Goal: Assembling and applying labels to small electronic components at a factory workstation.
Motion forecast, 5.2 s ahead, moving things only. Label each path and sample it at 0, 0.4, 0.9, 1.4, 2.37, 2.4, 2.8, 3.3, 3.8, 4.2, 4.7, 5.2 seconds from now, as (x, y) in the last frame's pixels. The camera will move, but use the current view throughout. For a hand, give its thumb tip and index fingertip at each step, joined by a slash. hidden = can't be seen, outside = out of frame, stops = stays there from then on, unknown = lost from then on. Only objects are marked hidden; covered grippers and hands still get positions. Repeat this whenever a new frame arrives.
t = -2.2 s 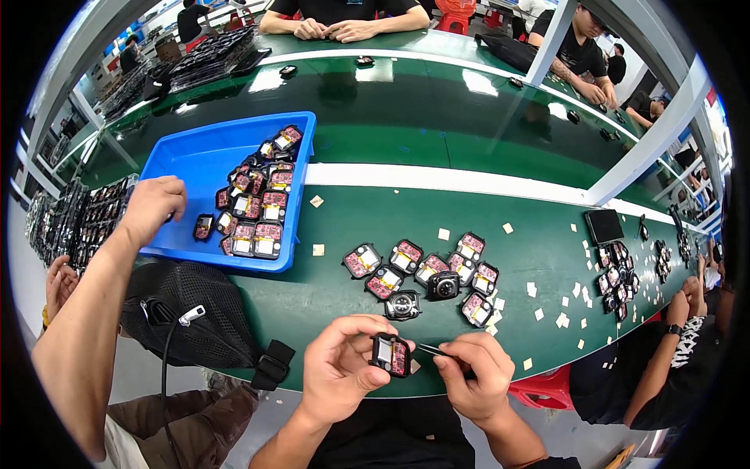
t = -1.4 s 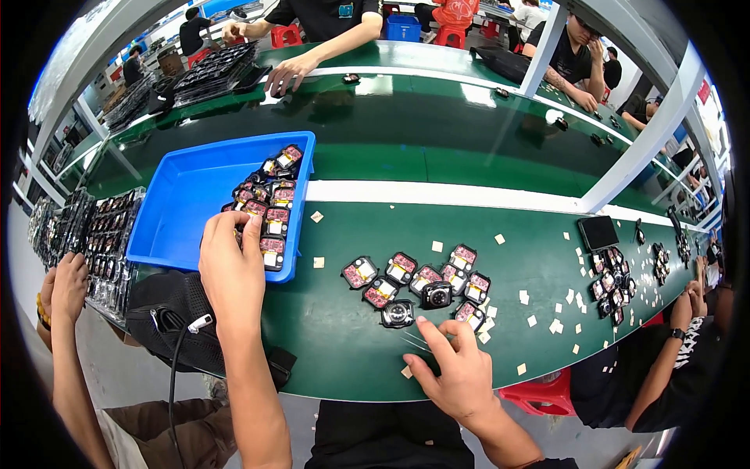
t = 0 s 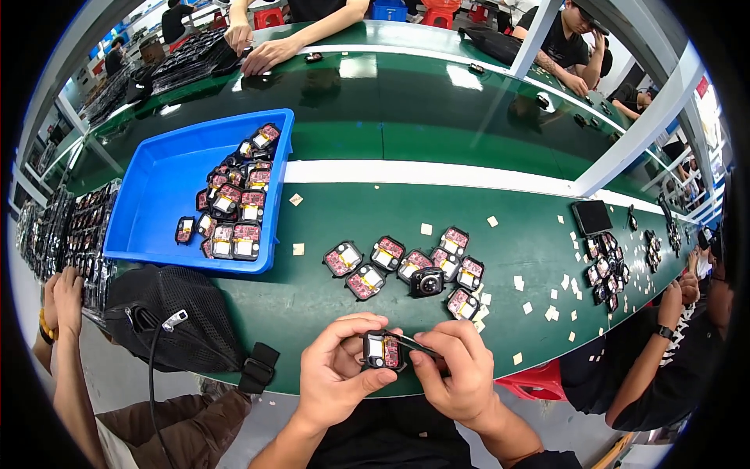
metal tweezers: (415, 345) (410, 341) (408, 341) (404, 339) (406, 340) (406, 340) (408, 341) (406, 342) (412, 330) (375, 317) (392, 342) (427, 381)
black smartwatch module: (383, 351) (385, 352) (385, 351) (386, 349) (387, 349) (386, 349) (386, 350) (386, 349) (352, 340) (254, 189) (235, 180) (245, 177)
black smartwatch module: (364, 281) (364, 281) (364, 281) (364, 281) (364, 281) (364, 281) (364, 281) (364, 281) (364, 281) (372, 293) (386, 325) (390, 350)
left hand: (397, 378)/(378, 324) (398, 379)/(381, 325) (399, 377)/(380, 324) (399, 377)/(381, 323) (397, 374)/(382, 322) (396, 374)/(382, 321) (396, 374)/(385, 321) (396, 372)/(383, 321) (367, 367)/(344, 312) (277, 206)/(246, 173) (249, 170)/(231, 159) (386, 369)/(391, 327)
right hand: (413, 353)/(420, 339) (416, 351)/(423, 340) (420, 351)/(424, 343) (412, 350)/(418, 340) (415, 348)/(419, 339) (415, 348)/(419, 339) (416, 346)/(423, 339) (413, 348)/(417, 339) (408, 340)/(414, 324) (369, 332)/(383, 299) (383, 343)/(402, 323) (383, 383)/(413, 342)

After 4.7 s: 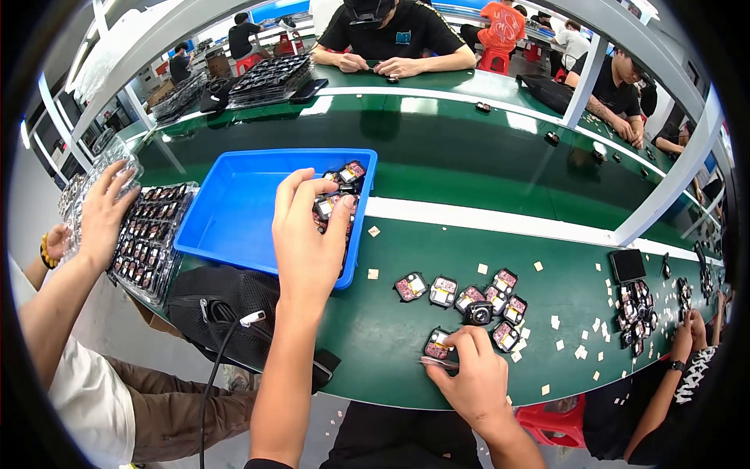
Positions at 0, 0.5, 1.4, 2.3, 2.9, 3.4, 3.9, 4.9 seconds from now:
metal tweezers: (438, 362) (465, 395) (447, 358) (452, 359) (458, 351) (430, 332) (431, 360) (481, 367)
black smartwatch module: (438, 345) (442, 361) (436, 360) (439, 361) (427, 360) (411, 326) (377, 255) hidden
black smartwatch module: (443, 291) (443, 291) (443, 291) (443, 291) (443, 291) (445, 294) (446, 341) (464, 352)
left hand: (340, 201)/(325, 190) (434, 380)/(442, 346) (437, 385)/(430, 342) (439, 386)/(435, 342) (429, 386)/(419, 343) (420, 354)/(395, 309) (391, 271)/(365, 250) (439, 376)/(457, 363)
right hand: (430, 363)/(450, 346) (427, 394)/(459, 359) (458, 367)/(460, 357) (457, 367)/(462, 357) (458, 359)/(460, 346) (429, 342)/(444, 311) (427, 367)/(446, 357) (448, 376)/(449, 372)

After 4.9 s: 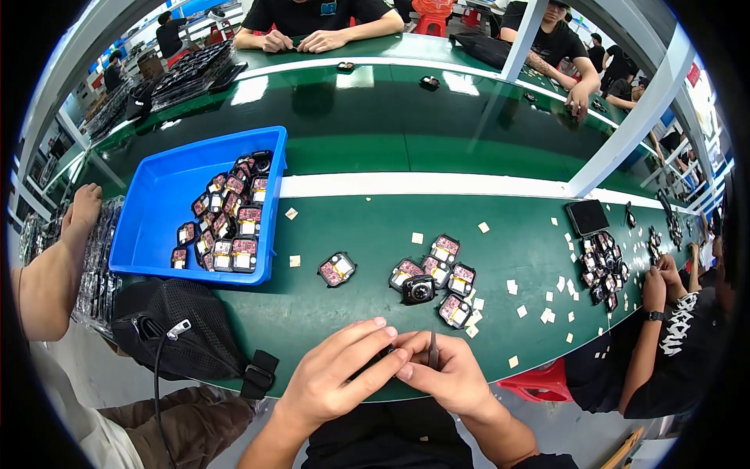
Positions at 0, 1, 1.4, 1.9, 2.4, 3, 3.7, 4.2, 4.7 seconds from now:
metal tweezers: (432, 351) (393, 348) (395, 348) (397, 347) (393, 344) (355, 297) (374, 329) (388, 352) (397, 339)
black smartwatch module: (390, 351) (372, 357) (373, 357) (374, 355) (364, 351) (263, 273) (251, 206) hidden hidden
black smartwatch module: (337, 269) (337, 269) (337, 269) (337, 269) (337, 269) (339, 268) (353, 297) (365, 335) (355, 345)
left hand: (386, 366)/(401, 350) (379, 382)/(366, 330) (380, 385)/(368, 331) (383, 380)/(369, 329) (375, 376)/(358, 328) (285, 293)/(247, 248) (268, 210)/(255, 197) (341, 338)/(330, 311) (347, 360)/(354, 317)
right hand: (395, 366)/(397, 360) (408, 355)/(407, 346) (409, 355)/(409, 347) (411, 354)/(410, 346) (401, 355)/(401, 342) (354, 326)/(360, 285) (344, 336)/(366, 306) (364, 354)/(383, 318) (380, 359)/(397, 325)

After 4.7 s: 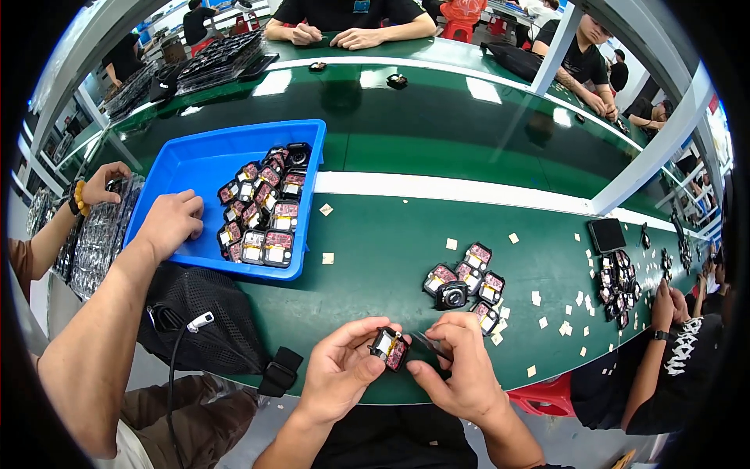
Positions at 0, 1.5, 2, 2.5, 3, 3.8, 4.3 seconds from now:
metal tweezers: (428, 344) (412, 344) (453, 300) (442, 327) (445, 368) (439, 397) (447, 353)
black smartwatch module: (390, 347) (396, 351) (369, 323) (285, 194) hidden hidden hidden
black smartwatch module: (451, 294) (451, 294) (455, 296) (451, 326) (444, 339) (423, 366) (402, 341)
left hand: (379, 362)/(387, 319) (394, 370)/(390, 324) (376, 355)/(356, 294) (297, 195)/(283, 181) (408, 337)/(402, 309) (395, 363)/(420, 342) (391, 354)/(389, 310)
right hand: (409, 362)/(431, 330) (422, 353)/(425, 344) (447, 319)/(462, 284) (438, 329)/(459, 313) (443, 352)/(445, 343) (427, 362)/(432, 361) (432, 356)/(445, 338)

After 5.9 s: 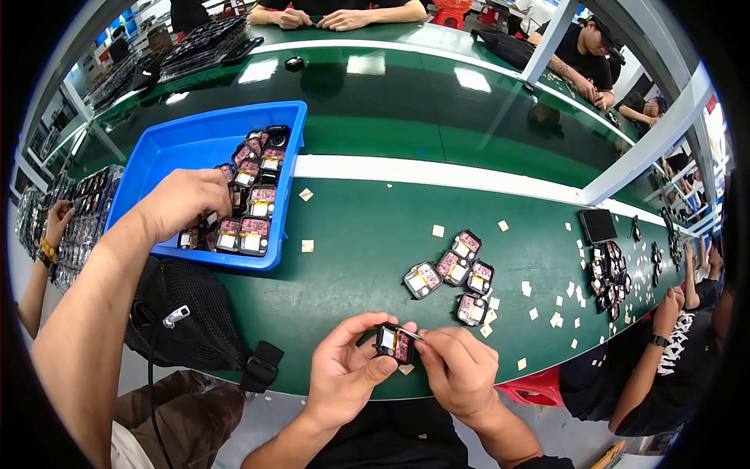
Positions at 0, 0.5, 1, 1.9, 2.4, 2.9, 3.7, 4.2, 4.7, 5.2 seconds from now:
metal tweezers: (411, 334) (414, 336) (410, 333) (411, 334) (442, 337) (464, 325) (442, 395) (437, 349) (425, 345) (426, 342)
black smartwatch module: (395, 344) (394, 343) (396, 344) (398, 344) (386, 340) (289, 251) (250, 235) stops
black smartwatch module: (471, 310) (471, 310) (471, 310) (471, 310) (471, 310) (467, 317) (433, 367) (409, 347) stops
left hand: (390, 361)/(383, 315) (394, 365)/(385, 315) (397, 365)/(387, 314) (401, 366)/(391, 318) (392, 367)/(374, 317) (307, 265)/(277, 238) (409, 361)/(416, 327) (401, 368)/(400, 316) (409, 377)/(401, 323) (414, 377)/(401, 325)
right hand: (418, 343)/(423, 334) (421, 347)/(427, 335) (420, 345)/(425, 336) (421, 345)/(425, 335) (431, 350)/(440, 335) (453, 334)/(472, 315) (419, 378)/(450, 361) (430, 354)/(447, 344) (435, 351)/(442, 345) (435, 350)/(443, 345)

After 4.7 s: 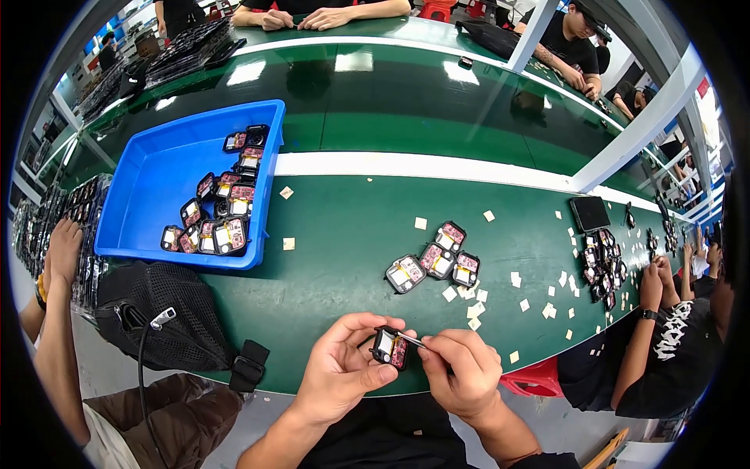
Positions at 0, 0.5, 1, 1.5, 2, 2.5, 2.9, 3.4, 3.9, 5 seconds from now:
metal tweezers: (411, 340) (412, 338) (411, 337) (413, 340) (414, 340) (410, 340) (422, 335) (412, 338) (409, 347) (394, 348)
black smartwatch module: (390, 348) (394, 347) (394, 348) (394, 349) (394, 348) (392, 347) (382, 346) (375, 358) stops
left hand: (394, 374)/(384, 319) (399, 373)/(385, 320) (398, 371)/(382, 323) (399, 371)/(383, 325) (399, 371)/(383, 325) (399, 371)/(380, 325) (389, 370)/(369, 324) (384, 389)/(360, 335) (383, 394)/(360, 338) (382, 393)/(353, 330)
right hand: (422, 346)/(428, 340) (422, 345)/(429, 340) (422, 347)/(426, 340) (424, 350)/(428, 343) (424, 349)/(429, 343) (422, 346)/(426, 341) (423, 343)/(428, 331) (416, 345)/(422, 333) (413, 354)/(420, 341) (399, 353)/(408, 344)

